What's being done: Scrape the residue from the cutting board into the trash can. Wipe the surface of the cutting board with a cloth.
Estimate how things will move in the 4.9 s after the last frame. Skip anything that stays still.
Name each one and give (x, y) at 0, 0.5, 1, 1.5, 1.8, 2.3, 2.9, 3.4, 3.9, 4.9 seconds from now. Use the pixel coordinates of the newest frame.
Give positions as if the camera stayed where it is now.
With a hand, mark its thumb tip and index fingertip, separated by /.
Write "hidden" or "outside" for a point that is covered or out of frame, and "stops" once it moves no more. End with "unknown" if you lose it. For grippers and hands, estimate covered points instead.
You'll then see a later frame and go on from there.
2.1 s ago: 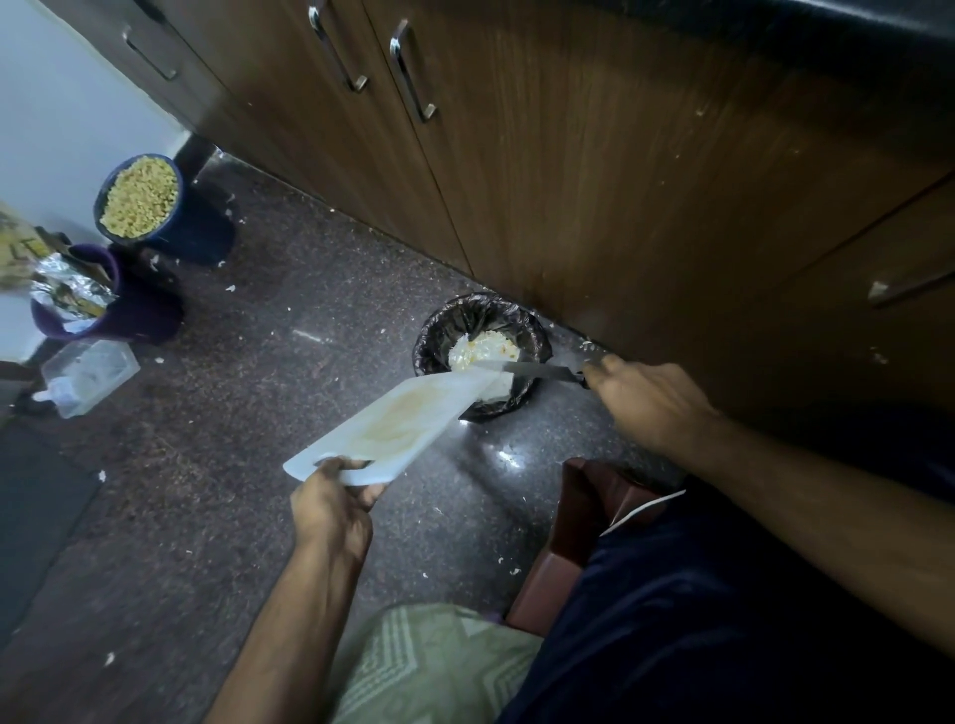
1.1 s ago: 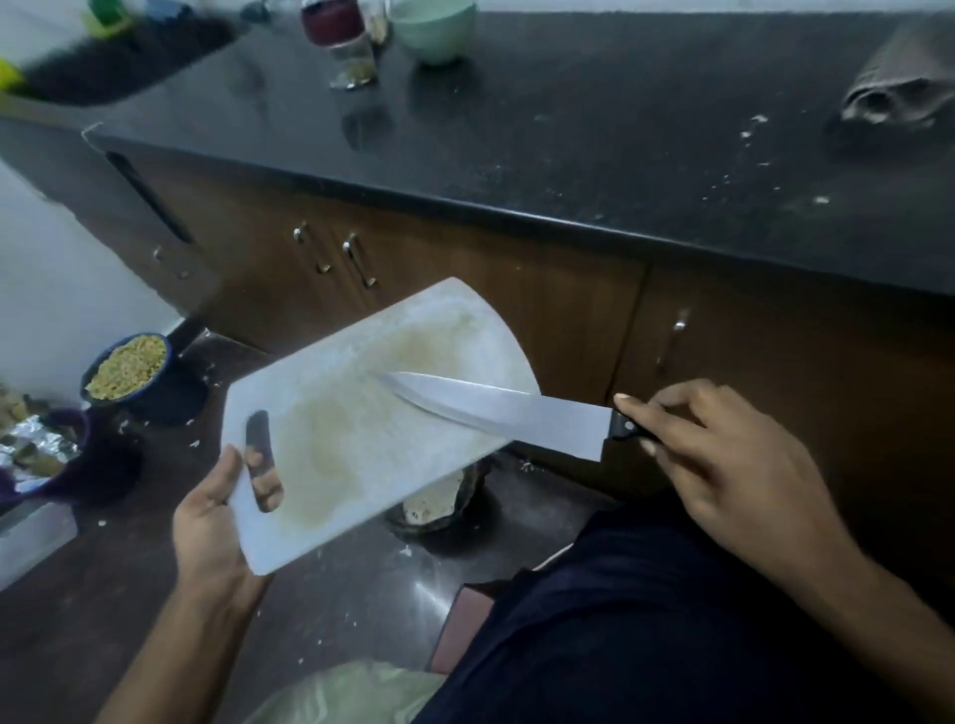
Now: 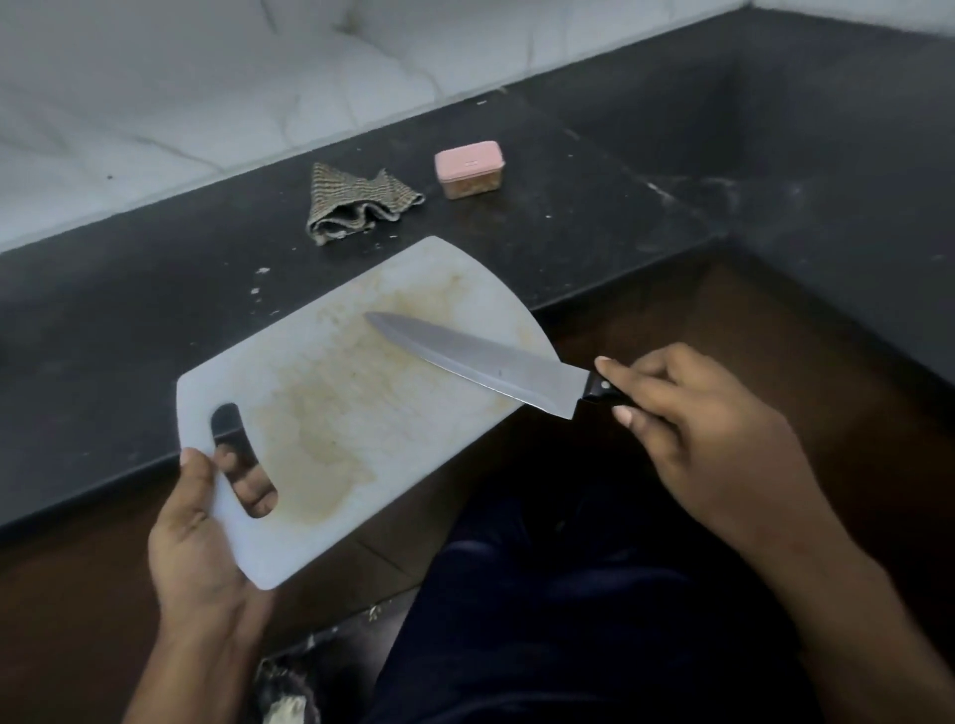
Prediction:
white plastic cutting board: (366, 403) (480, 315) (514, 255) (512, 245) (502, 245) (463, 230) stops
kitchen knife with black handle: (530, 378) (620, 317) (597, 249) (543, 223) (529, 223) (472, 208) (306, 241) (315, 236) (366, 246) (354, 262)
checkered cloth: (358, 202) (358, 202) (358, 202) (358, 202) (358, 202) (358, 202) (358, 202) (364, 192) (484, 101) (432, 264)
left hand: (199, 436)/(241, 463) (338, 315)/(373, 334) (411, 274)/(400, 303) (414, 262)/(391, 281) (407, 256)/(385, 278) (409, 229)/(412, 273) (319, 222)/(322, 236) (328, 226)/(329, 236) (376, 254)/(387, 229) (383, 263)/(348, 268)
right hand: (628, 411)/(603, 360) (703, 363)/(681, 318) (664, 281)/(646, 249) (612, 220)/(594, 193) (597, 220)/(581, 194) (545, 215)/(526, 192) (382, 199)/(364, 215) (361, 209)/(358, 181) (484, 116)/(485, 71) (461, 261)/(401, 228)

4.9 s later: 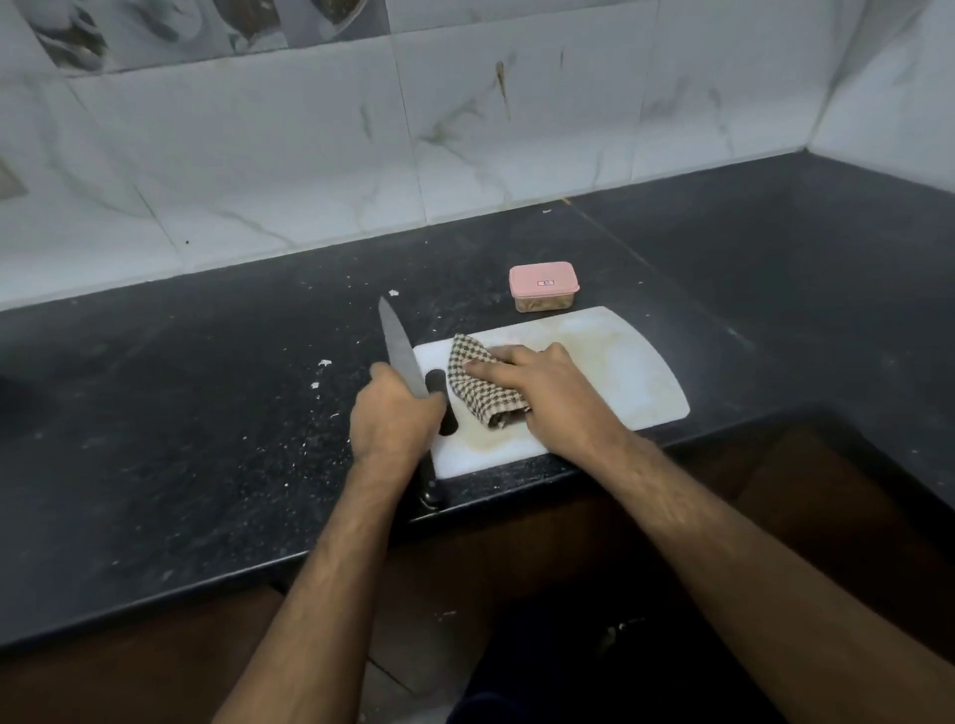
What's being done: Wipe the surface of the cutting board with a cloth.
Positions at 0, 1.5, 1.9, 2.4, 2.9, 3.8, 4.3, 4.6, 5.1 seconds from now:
kitchen knife with black handle: (409, 381) (411, 368) stops
checkered cloth: (483, 382) (505, 371) (616, 360) (647, 373) (619, 373) (559, 334) (612, 337) (546, 401) (564, 427)
left hand: (439, 386)/(400, 385) (432, 382)/(392, 382) (429, 384)/(382, 380) (430, 383)/(382, 377) (427, 383)/(379, 375) (431, 384)/(388, 380) stops
right hand: (520, 393)/(464, 356) (531, 371)/(488, 336) (660, 364)/(604, 330) (685, 373)/(638, 345) (650, 378)/(604, 347) (577, 345)/(548, 296) (628, 367)/(622, 311) (567, 408)/(524, 377) (619, 428)/(546, 398)

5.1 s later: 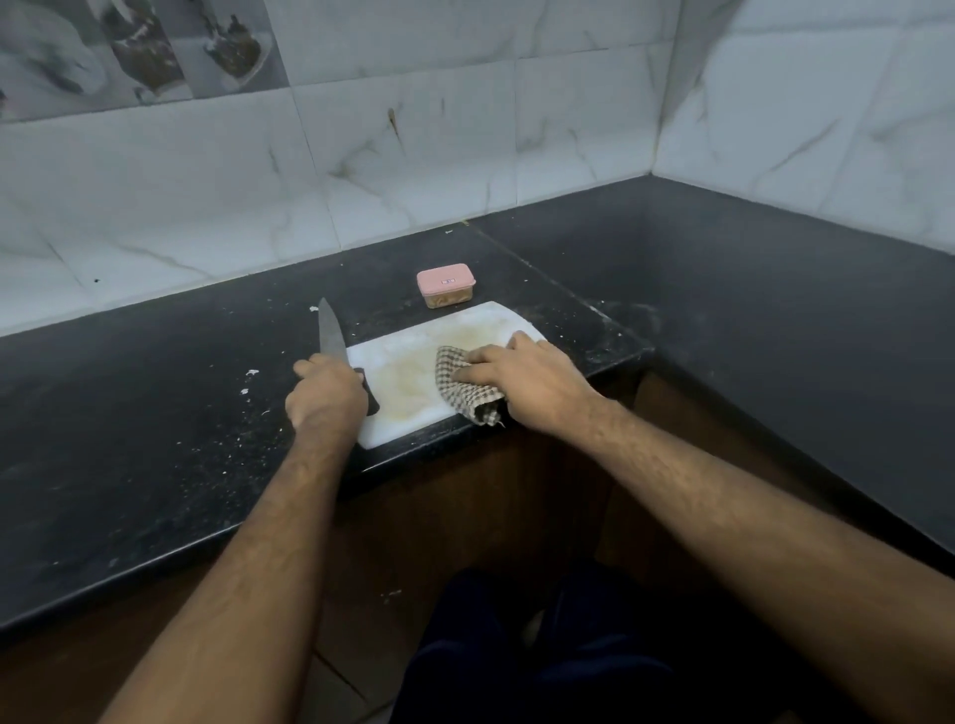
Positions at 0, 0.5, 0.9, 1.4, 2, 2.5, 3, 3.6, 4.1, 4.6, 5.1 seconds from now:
kitchen knife with black handle: (334, 351) (337, 345) (342, 336) (337, 334) (352, 323) (369, 322) (377, 322) (399, 320) (429, 370) (423, 373) (460, 348)
checkered cloth: (467, 385) (452, 365) (449, 309) (498, 314) (522, 335) (556, 351) (455, 378) (525, 304) (500, 343) (508, 339) (523, 280)
left hand: (356, 373)/(313, 370) (358, 372)/(320, 369) (361, 381)/(326, 362) (347, 387)/(323, 362) (356, 382)/(343, 356) (362, 377)/(351, 349) (368, 371)/(362, 352) (364, 366)/(371, 343) (424, 385)/(423, 374) (405, 365)/(424, 367) (425, 339)/(453, 338)
right hand: (510, 380)/(449, 363) (486, 366)/(430, 336) (471, 329)/(442, 285) (521, 325)/(513, 296) (547, 339)/(533, 310) (569, 342)/(539, 335) (483, 373)/(432, 366) (553, 310)/(523, 271) (542, 359)/(501, 315) (549, 356)/(508, 312) (552, 303)/(532, 251)

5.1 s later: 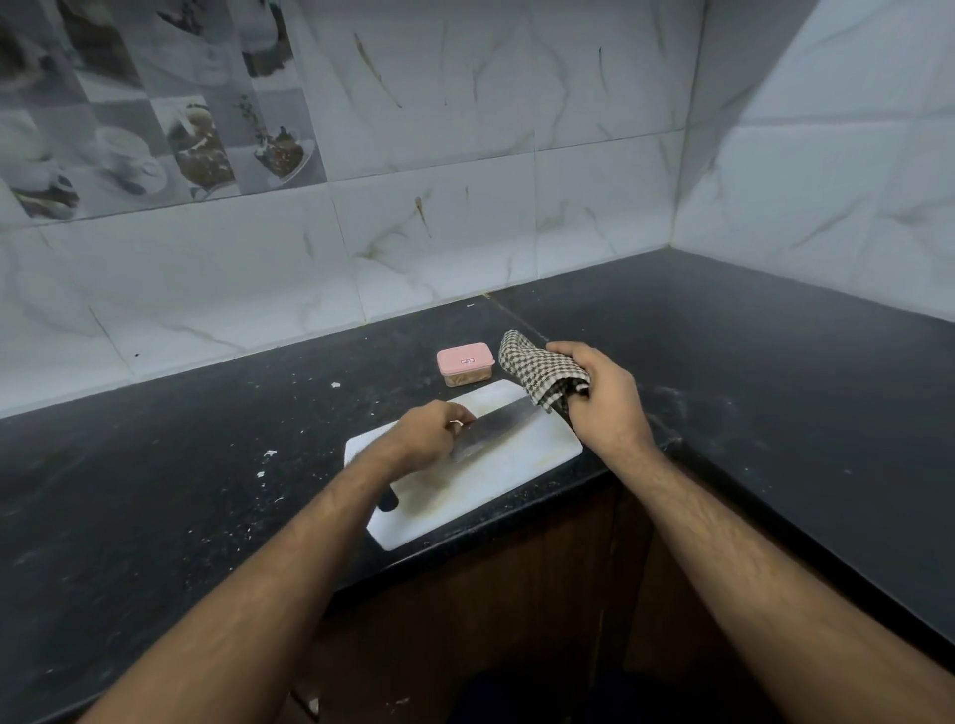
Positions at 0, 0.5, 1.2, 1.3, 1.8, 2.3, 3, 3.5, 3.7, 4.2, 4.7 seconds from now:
checkered cloth: (542, 372) (522, 387) (458, 427) (466, 421) (483, 454) (448, 425) (378, 332) (309, 294) (334, 308) (395, 323) (385, 364)
left hand: (442, 427)/(471, 425) (479, 420)/(470, 388) (418, 366)/(451, 381) (439, 377)/(454, 381) (448, 419)/(436, 400) (426, 357)/(438, 366) (359, 285)/(377, 295) (309, 260)/(323, 264) (318, 244)/(338, 256) (358, 309)/(319, 279) (349, 378)/(355, 353)
right hand: (571, 396)/(550, 344) (549, 404)/(524, 355) (470, 373)/(483, 373) (486, 363)/(491, 369) (483, 381)/(486, 394) (447, 378)/(444, 346) (392, 279)/(395, 294) (313, 231)/(333, 244) (358, 256)/(369, 253) (402, 273)/(424, 265) (410, 351)/(394, 334)

